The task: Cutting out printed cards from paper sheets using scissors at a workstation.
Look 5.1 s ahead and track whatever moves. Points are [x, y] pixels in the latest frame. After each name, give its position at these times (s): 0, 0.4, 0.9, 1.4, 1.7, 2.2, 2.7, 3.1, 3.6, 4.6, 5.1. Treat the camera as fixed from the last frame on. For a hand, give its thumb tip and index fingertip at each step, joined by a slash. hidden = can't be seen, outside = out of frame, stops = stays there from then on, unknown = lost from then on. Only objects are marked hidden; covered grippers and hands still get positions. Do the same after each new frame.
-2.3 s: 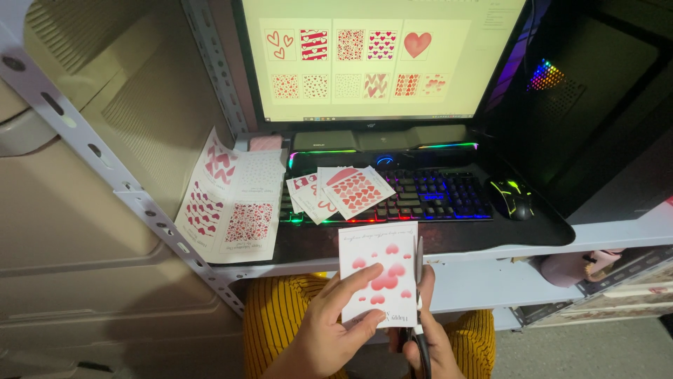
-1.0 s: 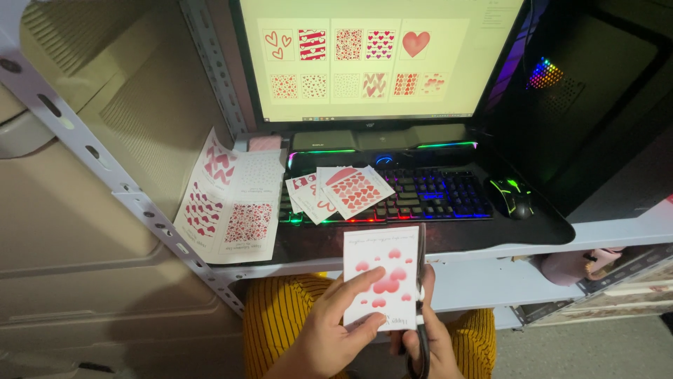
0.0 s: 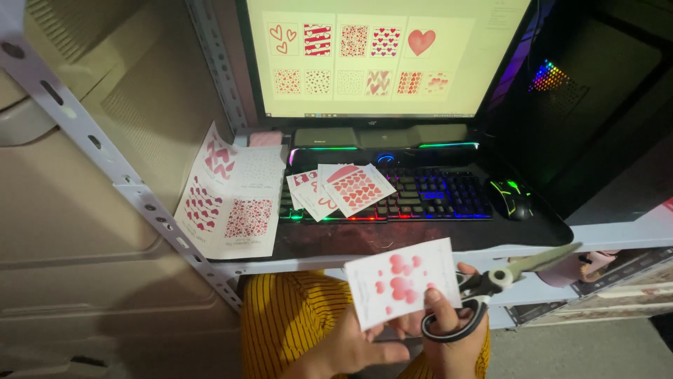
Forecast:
black-handled scissors: [492, 284] [442, 282] [406, 312] [403, 312] [403, 312] [402, 312] [403, 313] [402, 312] [401, 312] [401, 312] [406, 308]
card with soft pink hearts: [403, 282] [372, 267] [344, 249] [343, 251] [343, 252] [342, 253] [343, 254] [343, 253] [342, 254] [347, 259] [355, 266]
left hand: [407, 351]/[406, 306] [387, 289]/[384, 273] [365, 272]/[353, 235] [365, 274]/[358, 237] [366, 274]/[358, 236] [366, 274]/[358, 236] [366, 275]/[357, 236] [366, 273]/[360, 235] [365, 274]/[362, 241] [369, 281]/[368, 251] [376, 288]/[374, 250]
right hand: [434, 292]/[458, 268] [407, 313]/[417, 289] [406, 353]/[380, 305] [405, 341]/[381, 307] [404, 343]/[382, 307] [404, 344]/[380, 309] [406, 346]/[380, 310] [406, 345]/[381, 309] [402, 345]/[379, 310] [401, 349]/[378, 311] [405, 341]/[428, 269]

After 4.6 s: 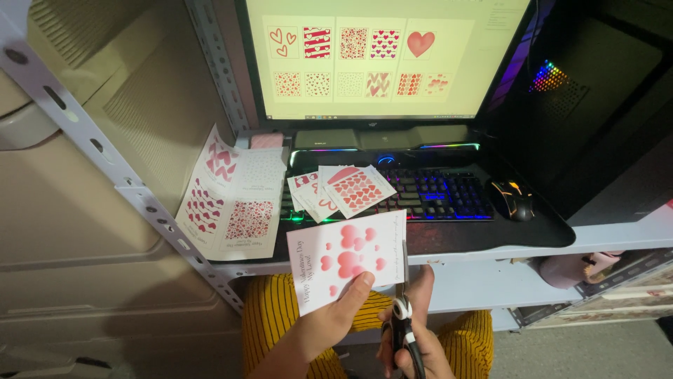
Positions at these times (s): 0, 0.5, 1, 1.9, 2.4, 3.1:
black-handled scissors: [403, 313] [407, 309] [416, 303] [443, 293] [432, 288] [416, 281]
card with soft pink hearts: [348, 260] [356, 267] [368, 273] [356, 205] [363, 198] [363, 198]
left hand: [370, 282]/[369, 252] [377, 289]/[375, 251] [385, 293]/[384, 259] [347, 202]/[346, 194] [297, 229]/[275, 206] [314, 265]/[290, 230]
right hand: [402, 351]/[380, 313] [405, 342]/[430, 270] [413, 334]/[432, 267] [436, 316]/[421, 296] unknown

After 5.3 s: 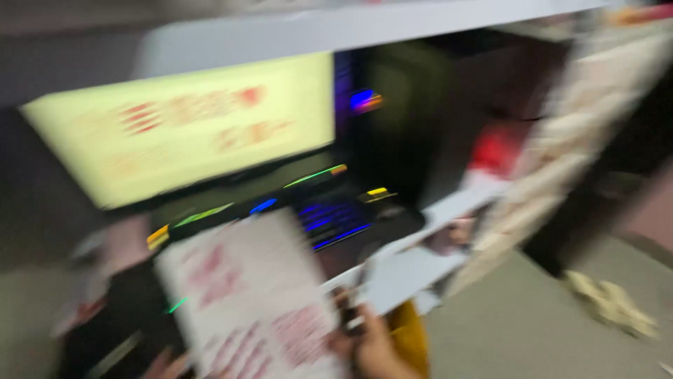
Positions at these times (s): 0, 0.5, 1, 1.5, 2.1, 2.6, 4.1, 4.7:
black-handled scissors: [350, 311] [347, 283] [317, 366] [288, 360] [293, 349] [296, 338] [294, 319] [262, 311]
printed paper with large pink brushstroke hearts: [252, 300] [222, 297] [192, 245] [213, 244] [212, 249] [243, 257] [237, 294] [202, 315]
left hand: [259, 365]/[265, 354] [192, 350]/[185, 315] [179, 313]/[156, 282] [201, 318]/[177, 289] [202, 320]/[180, 291] [223, 333]/[206, 300] [215, 327]/[200, 279] [187, 355]/[173, 303]
right hand: [336, 344]/[346, 307] [318, 325]/[327, 295] [313, 362]/[302, 371] outside/[273, 361] outside/[282, 356] outside/[276, 334] [289, 375]/[280, 336] [266, 354]/[291, 293]

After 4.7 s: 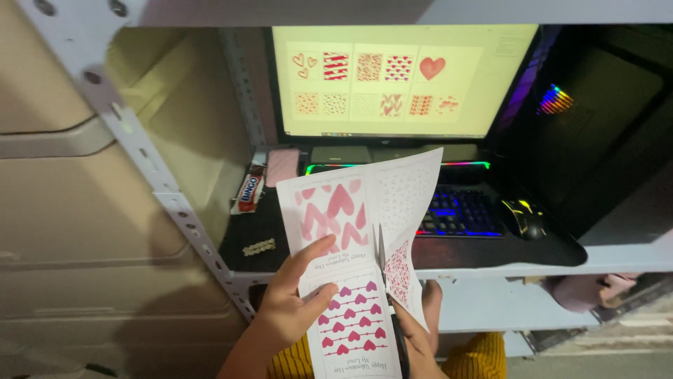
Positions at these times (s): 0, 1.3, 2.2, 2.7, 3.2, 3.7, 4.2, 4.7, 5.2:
black-handled scissors: [387, 282] [270, 222] [392, 254] [440, 318] [430, 319] [423, 319] [412, 319] [404, 315] [432, 299]
printed paper with large pink brushstroke hearts: [363, 258] [241, 255] [291, 231] [376, 279] [379, 280] [381, 286] [390, 288] [416, 263] [260, 116]
card with rows of magenta hearts: hidden hidden hidden hidden hidden hidden hidden [352, 344] [291, 197]
left hand: [332, 287]/[333, 241] [238, 269]/[225, 225] [304, 263]/[277, 226] [362, 286]/[386, 254] [367, 289]/[393, 259] [370, 296]/[396, 265] [377, 306]/[404, 275] [378, 313]/[407, 277] [266, 176]/[265, 136]
right hand: [382, 320]/[417, 278] [271, 240]/[263, 230] [429, 282]/[383, 268] [471, 363]/[430, 306] [459, 357]/[427, 310] [449, 361]/[425, 315] [430, 356]/[407, 318] [422, 344]/[405, 314] [442, 334]/[427, 310]

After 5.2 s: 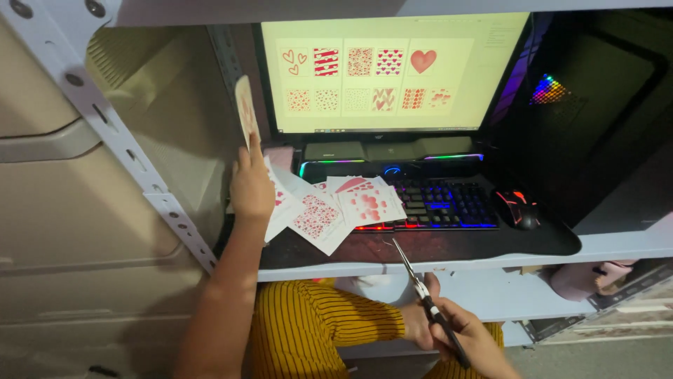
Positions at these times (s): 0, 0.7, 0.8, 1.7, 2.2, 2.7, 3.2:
black-handled scissors: [423, 292] [445, 274] [456, 261] [410, 320] [414, 315] stops
printed paper with large pink brushstroke hearts: [247, 114] [359, 217] [375, 238] [358, 231] [372, 236] [377, 237] [379, 237]
left hand: [256, 173]/[253, 134] [367, 262]/[358, 237] [381, 281]/[375, 257] [384, 268]/[359, 227] [395, 273]/[376, 236] [397, 270]/[383, 236] [398, 270]/[388, 239]
right hand: [433, 325]/[419, 303] [433, 304]/[426, 273] [429, 291]/[428, 256] [411, 353]/[419, 281] [423, 345]/[434, 274] [417, 346]/[432, 274] [420, 345]/[430, 279]

